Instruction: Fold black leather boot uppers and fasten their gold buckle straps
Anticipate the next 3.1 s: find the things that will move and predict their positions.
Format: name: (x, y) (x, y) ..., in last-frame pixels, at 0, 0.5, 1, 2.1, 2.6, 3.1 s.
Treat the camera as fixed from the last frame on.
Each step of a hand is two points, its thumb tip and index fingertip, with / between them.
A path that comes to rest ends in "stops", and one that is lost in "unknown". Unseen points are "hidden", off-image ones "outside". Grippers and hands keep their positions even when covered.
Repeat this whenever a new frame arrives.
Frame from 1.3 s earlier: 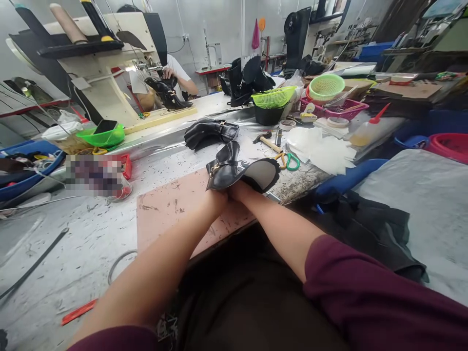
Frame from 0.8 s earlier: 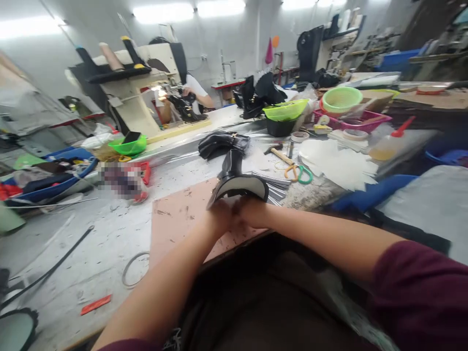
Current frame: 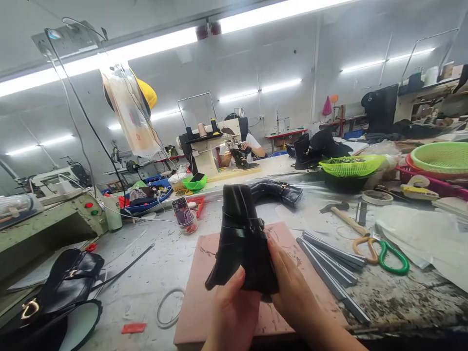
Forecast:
black leather boot upper: (241, 244) (250, 249) (261, 280) (234, 294) (234, 294) hidden
dark gray reinforcing tape strip: hidden hidden (310, 244) (264, 285) (243, 294) (236, 328)
left hand: (244, 266)/(244, 248) (276, 310)/(285, 267) (227, 284)/(230, 274) (267, 312)/(280, 319) (211, 281)/(210, 281) (234, 302)/(236, 303)

